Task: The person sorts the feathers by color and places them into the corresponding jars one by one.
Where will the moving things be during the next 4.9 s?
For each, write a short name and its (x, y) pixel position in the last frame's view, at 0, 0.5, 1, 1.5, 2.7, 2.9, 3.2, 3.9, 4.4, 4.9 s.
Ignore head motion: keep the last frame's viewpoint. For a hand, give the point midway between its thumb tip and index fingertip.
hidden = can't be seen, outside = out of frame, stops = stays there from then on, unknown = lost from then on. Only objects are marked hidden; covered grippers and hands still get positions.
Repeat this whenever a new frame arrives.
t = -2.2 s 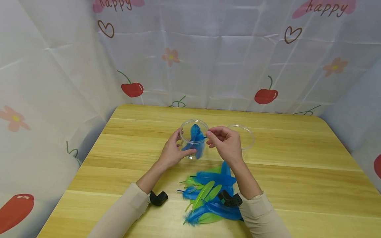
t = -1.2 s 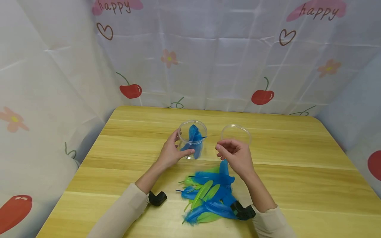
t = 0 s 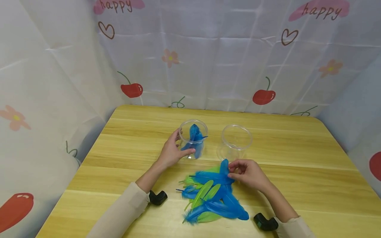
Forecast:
blue feather: (212, 178) (212, 178) (214, 175) (218, 168) (221, 163) (222, 160) (217, 151) (205, 136) (200, 134) (195, 132)
right hand: (230, 172) (229, 180) (232, 183) (233, 180) (241, 175) (242, 173) (237, 164) (219, 147) (208, 142) (202, 142)

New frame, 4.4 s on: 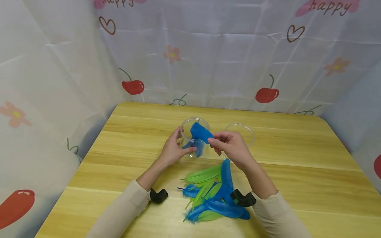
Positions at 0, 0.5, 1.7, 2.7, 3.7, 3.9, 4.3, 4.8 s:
right hand: (210, 141) (204, 141) (213, 147) (227, 166) (232, 187) (232, 190) (228, 192) (225, 193)

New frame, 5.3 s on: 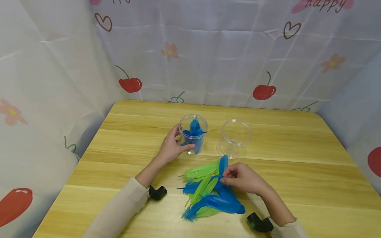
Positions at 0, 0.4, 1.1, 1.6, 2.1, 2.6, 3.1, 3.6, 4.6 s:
blue feather: (196, 187) (209, 173) (217, 161) (224, 150) (226, 136) (215, 128) (205, 127) (196, 131) (196, 131)
right hand: (224, 181) (228, 171) (236, 161) (246, 153) (250, 142) (237, 132) (222, 131) (212, 130) (223, 137)

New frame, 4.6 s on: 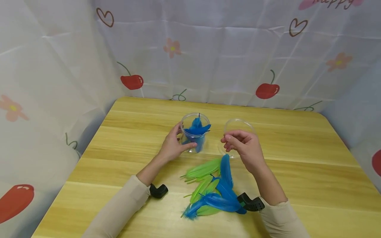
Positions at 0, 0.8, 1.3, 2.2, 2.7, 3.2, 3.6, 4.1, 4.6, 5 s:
blue feather: (226, 171) (226, 171) (226, 171) (226, 171) (226, 171) (225, 171) (225, 174) (229, 174) (232, 164) (234, 157)
right hand: (226, 136) (233, 145) (236, 151) (235, 158) (233, 160) (230, 162) (230, 166) (233, 166) (239, 156) (244, 149)

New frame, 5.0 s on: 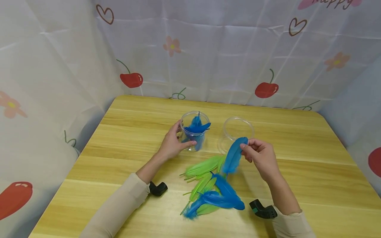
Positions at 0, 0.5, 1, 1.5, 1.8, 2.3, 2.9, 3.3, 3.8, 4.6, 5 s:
blue feather: (234, 155) (234, 145) (234, 132) (236, 119) (237, 115) (214, 115) (200, 123) (196, 126) stops
right hand: (243, 148) (246, 139) (248, 131) (250, 122) (249, 117) (227, 118) (212, 125) (207, 129) (214, 128) (224, 141) (231, 151)

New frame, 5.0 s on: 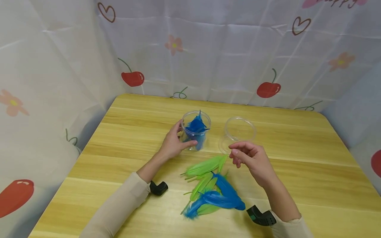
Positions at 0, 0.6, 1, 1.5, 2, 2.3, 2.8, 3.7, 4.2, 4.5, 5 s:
blue feather: (227, 190) (227, 190) (227, 190) (227, 190) (228, 188) (229, 189) (236, 186) (234, 168) (221, 153) (211, 147) (198, 132)
right hand: (232, 151) (237, 170) (235, 174) (230, 184) (230, 191) (232, 195) (238, 190) (235, 170) (230, 157) (223, 151) (211, 135)

